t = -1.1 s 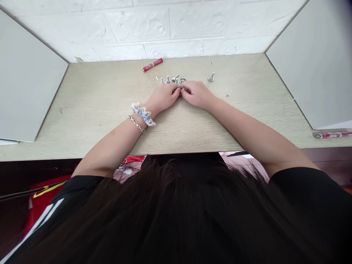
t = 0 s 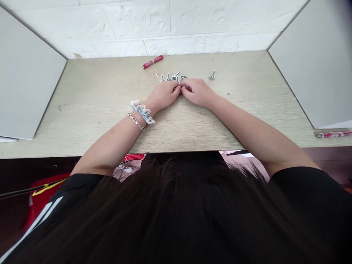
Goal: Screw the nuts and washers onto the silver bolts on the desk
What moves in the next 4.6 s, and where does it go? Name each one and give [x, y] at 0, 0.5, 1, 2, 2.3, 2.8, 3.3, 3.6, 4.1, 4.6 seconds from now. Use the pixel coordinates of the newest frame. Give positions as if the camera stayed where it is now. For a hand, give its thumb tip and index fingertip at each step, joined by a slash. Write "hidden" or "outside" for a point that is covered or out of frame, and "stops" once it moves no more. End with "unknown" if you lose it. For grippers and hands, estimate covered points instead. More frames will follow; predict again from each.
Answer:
left hand: [179, 86]/[178, 95] [180, 86]/[178, 94] [180, 85]/[180, 94] [181, 85]/[179, 94] [182, 82]/[180, 91] [182, 78]/[181, 90] [182, 79]/[180, 91] [183, 75]/[179, 89] [182, 73]/[181, 84] [184, 75]/[182, 88]
right hand: [182, 89]/[178, 92] [181, 89]/[179, 92] [181, 89]/[180, 93] [181, 89]/[179, 92] [181, 88]/[178, 90] [179, 91]/[178, 88] [180, 92]/[177, 89] [178, 89]/[177, 85] [177, 87]/[177, 82] [181, 82]/[180, 92]

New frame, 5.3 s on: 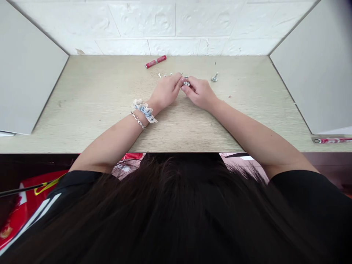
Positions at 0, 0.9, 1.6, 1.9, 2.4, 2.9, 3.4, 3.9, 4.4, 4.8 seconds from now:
silver bolt with nut and washer: [186, 84] [186, 84] [185, 86] [185, 89] [185, 90] [186, 91] [187, 92] [188, 91] [187, 88] [188, 92]
left hand: [187, 76]/[182, 89] [187, 76]/[182, 90] [186, 77]/[184, 90] [185, 81]/[182, 93] [185, 83]/[182, 94] [185, 85]/[182, 95] [185, 87]/[182, 95] [185, 88]/[182, 96] [187, 80]/[182, 93] [187, 86]/[183, 95]
right hand: [180, 87]/[181, 89] [180, 88]/[179, 87] [179, 91]/[179, 89] [180, 94]/[181, 94] [182, 94]/[184, 96] [182, 95]/[185, 97] [183, 95]/[186, 96] [183, 94]/[186, 96] [182, 92]/[183, 94] [184, 95]/[185, 96]

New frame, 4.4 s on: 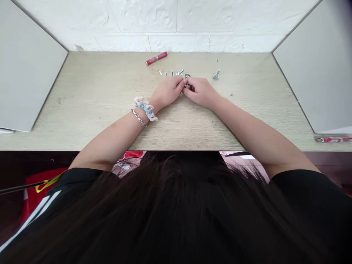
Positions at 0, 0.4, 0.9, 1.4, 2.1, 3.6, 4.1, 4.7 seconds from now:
left hand: [188, 78]/[183, 91] [188, 83]/[184, 93] [187, 85]/[185, 94] stops

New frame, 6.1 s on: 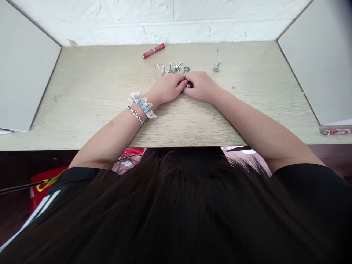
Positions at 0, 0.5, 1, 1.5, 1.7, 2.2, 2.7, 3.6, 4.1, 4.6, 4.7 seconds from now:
silver bolt with nut and washer: [189, 84] [185, 76] [185, 74] [183, 75] [183, 76] [183, 75] [186, 78] [188, 89] [187, 89] [186, 87] [186, 86]
left hand: [186, 81]/[184, 89] [185, 68]/[183, 80] [185, 63]/[185, 77] [186, 78]/[189, 75] [187, 78]/[188, 77] [187, 76]/[187, 78] [188, 75]/[185, 87] [186, 83]/[185, 91] [187, 83]/[185, 91] [185, 79]/[185, 87] [185, 79]/[185, 87]
right hand: [184, 88]/[186, 89] [180, 84]/[182, 82] [179, 76]/[182, 80] [183, 71]/[185, 81] [182, 71]/[185, 82] [184, 69]/[186, 83] [184, 68]/[185, 86] [180, 73]/[189, 85] stops

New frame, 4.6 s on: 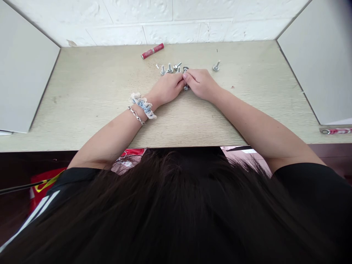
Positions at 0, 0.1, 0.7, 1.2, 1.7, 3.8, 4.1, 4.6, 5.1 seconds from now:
silver bolt with nut and washer: [186, 87] [185, 86] [184, 87] [183, 83] [181, 87] hidden [190, 81] [183, 80] [180, 73]
left hand: [184, 79]/[185, 87] [184, 79]/[185, 87] [183, 79]/[184, 87] [184, 75]/[184, 82] [182, 73]/[183, 80] [194, 74]/[195, 78] [194, 79]/[194, 61] [193, 82]/[191, 69] [187, 79]/[187, 64]
right hand: [180, 74]/[187, 86] [180, 74]/[187, 86] [179, 75]/[186, 86] [180, 74]/[183, 85] [179, 81]/[183, 86] [171, 85]/[170, 83] [186, 56]/[183, 77] [179, 66]/[179, 80] [176, 65]/[177, 78]

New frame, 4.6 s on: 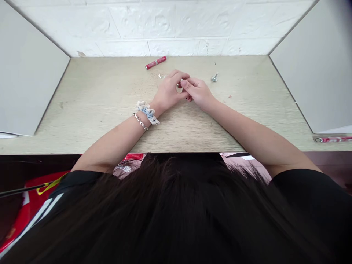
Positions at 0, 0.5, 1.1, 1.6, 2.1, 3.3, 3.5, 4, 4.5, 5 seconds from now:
silver bolt with nut and washer: [184, 89] [181, 83] [184, 85] [183, 84] [184, 85] [180, 83] [182, 85] [180, 82] [181, 83] [182, 85]
left hand: [193, 91]/[191, 80] [187, 88]/[187, 75] [192, 90]/[192, 78] [188, 88]/[190, 76] [192, 90]/[193, 75] [185, 87]/[186, 71] [186, 89]/[190, 73] [183, 86]/[186, 69] [185, 87]/[188, 71] [187, 87]/[188, 72]
right hand: [181, 77]/[180, 89] [178, 76]/[178, 87] [181, 72]/[179, 85] [192, 61]/[184, 82] [187, 61]/[179, 84] [196, 59]/[188, 79] [188, 61]/[179, 80] [200, 58]/[189, 78] [201, 57]/[193, 79] [186, 65]/[175, 81]

